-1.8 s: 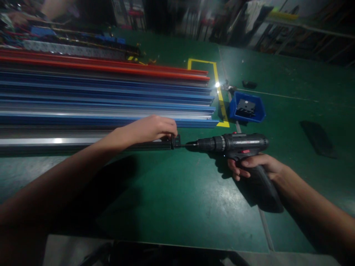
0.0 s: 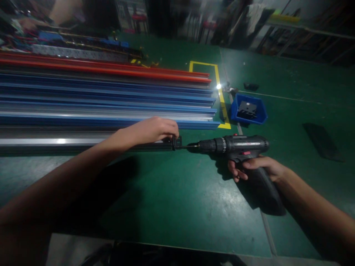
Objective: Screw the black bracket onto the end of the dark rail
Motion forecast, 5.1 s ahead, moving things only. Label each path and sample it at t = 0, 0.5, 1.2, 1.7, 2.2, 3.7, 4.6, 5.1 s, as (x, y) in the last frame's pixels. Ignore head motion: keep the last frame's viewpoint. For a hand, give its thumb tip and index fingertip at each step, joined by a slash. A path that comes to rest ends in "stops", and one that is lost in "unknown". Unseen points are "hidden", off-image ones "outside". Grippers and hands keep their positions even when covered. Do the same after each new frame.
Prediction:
black cordless drill: (241, 149) (240, 150) (240, 150) (241, 149) (240, 149) (233, 146) stops
left hand: (174, 136)/(176, 142) (173, 136)/(175, 142) (173, 136)/(175, 142) (173, 135)/(174, 141) (172, 136)/(173, 142) (167, 135)/(169, 142) stops
right hand: (246, 166)/(232, 167) (247, 166)/(234, 168) (246, 166)/(233, 167) (248, 166)/(232, 166) (248, 168)/(231, 165) (240, 163)/(227, 163) (241, 158)/(226, 162) (240, 163)/(228, 165)

